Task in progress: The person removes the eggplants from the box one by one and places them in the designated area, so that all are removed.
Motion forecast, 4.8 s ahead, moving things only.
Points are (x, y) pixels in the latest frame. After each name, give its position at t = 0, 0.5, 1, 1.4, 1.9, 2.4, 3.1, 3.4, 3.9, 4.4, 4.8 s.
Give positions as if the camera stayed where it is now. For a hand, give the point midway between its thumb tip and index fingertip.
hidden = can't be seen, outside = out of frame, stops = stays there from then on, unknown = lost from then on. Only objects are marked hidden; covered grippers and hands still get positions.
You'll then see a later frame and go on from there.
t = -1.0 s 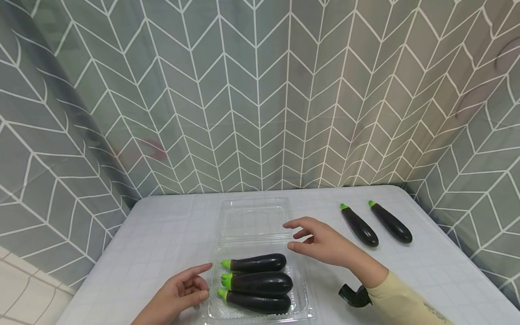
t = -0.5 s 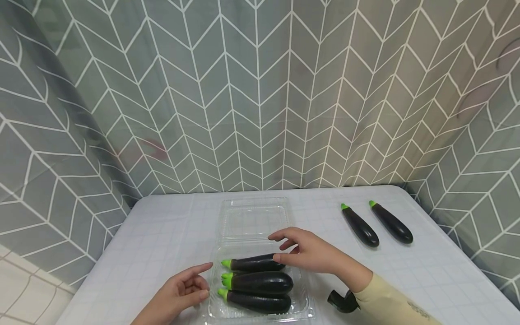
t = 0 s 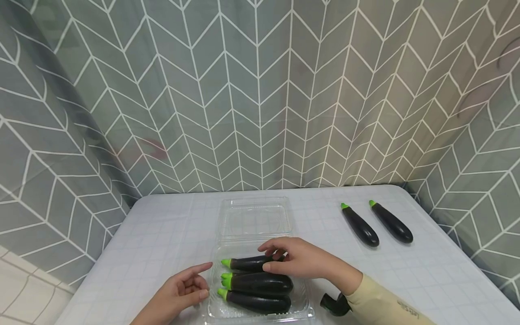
dark purple eggplant with green stem: (259, 283) (259, 283) (258, 282) (258, 282) (258, 274) (261, 269) (268, 253) (275, 247) (290, 239) (314, 234) (322, 232)
right hand: (259, 263) (257, 270) (257, 278) (258, 281) (260, 273) (263, 269) (267, 253) (275, 247) (291, 237) (314, 232) (324, 228)

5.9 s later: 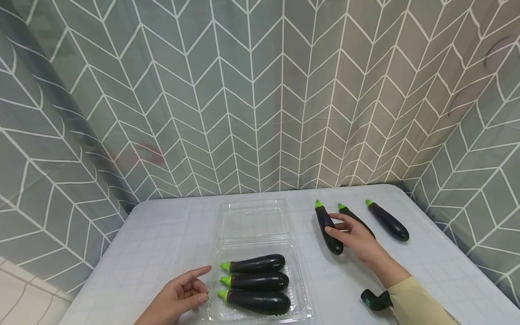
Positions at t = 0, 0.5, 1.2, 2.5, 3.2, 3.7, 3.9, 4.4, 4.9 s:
right hand: (328, 223) (324, 227) (323, 230) (324, 231) (332, 221) (325, 223) (322, 225) (307, 233) (289, 241)

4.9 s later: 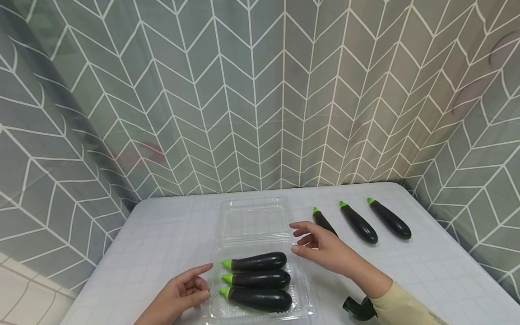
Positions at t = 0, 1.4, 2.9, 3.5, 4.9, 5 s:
dark purple eggplant with green stem: (257, 263) (255, 263) (255, 256) (267, 244) (312, 263) (318, 265)
right hand: (290, 239) (259, 263) (258, 258) (267, 248) (317, 261) (320, 263)

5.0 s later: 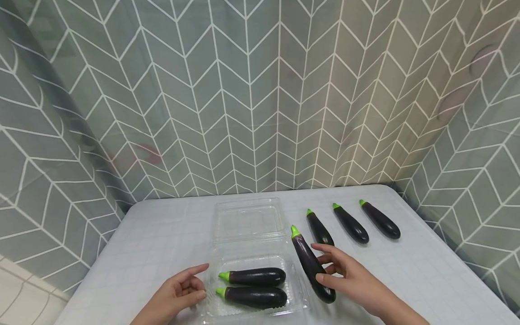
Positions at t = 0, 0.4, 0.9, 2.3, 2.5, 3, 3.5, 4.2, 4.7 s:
dark purple eggplant with green stem: (312, 264) (326, 270) (335, 275) (350, 295) (352, 294) (351, 294) (351, 294) (346, 299) (346, 299)
right hand: (314, 261) (327, 264) (333, 271) (347, 287) (347, 285) (346, 287) (346, 286) (346, 278) (350, 267)

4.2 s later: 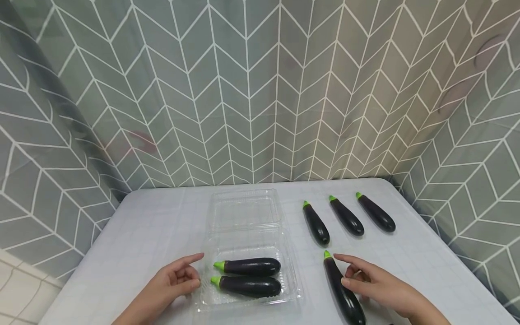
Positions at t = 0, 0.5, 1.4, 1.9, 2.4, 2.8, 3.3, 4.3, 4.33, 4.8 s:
dark purple eggplant with green stem: (249, 266) (249, 266) (249, 266) (249, 266) (249, 266) (249, 266) (246, 268) (246, 266) (246, 266) (249, 254)
right hand: (340, 271) (345, 260) (318, 236) (285, 232) (258, 240) (241, 251) (239, 266) (239, 271) (239, 270) (241, 256)

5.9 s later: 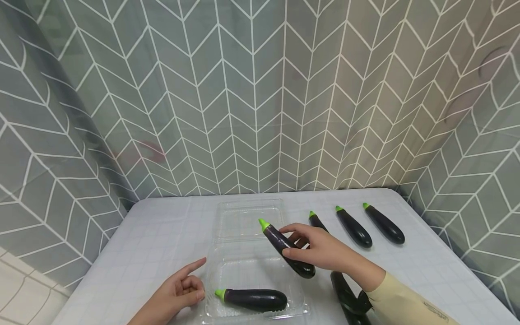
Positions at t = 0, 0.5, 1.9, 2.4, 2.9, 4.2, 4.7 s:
dark purple eggplant with green stem: (287, 249) (309, 247) (348, 256) (361, 262) (369, 267) (372, 272) (378, 275)
right hand: (279, 244) (303, 242) (345, 248) (359, 253) (366, 256) (370, 262) (375, 266)

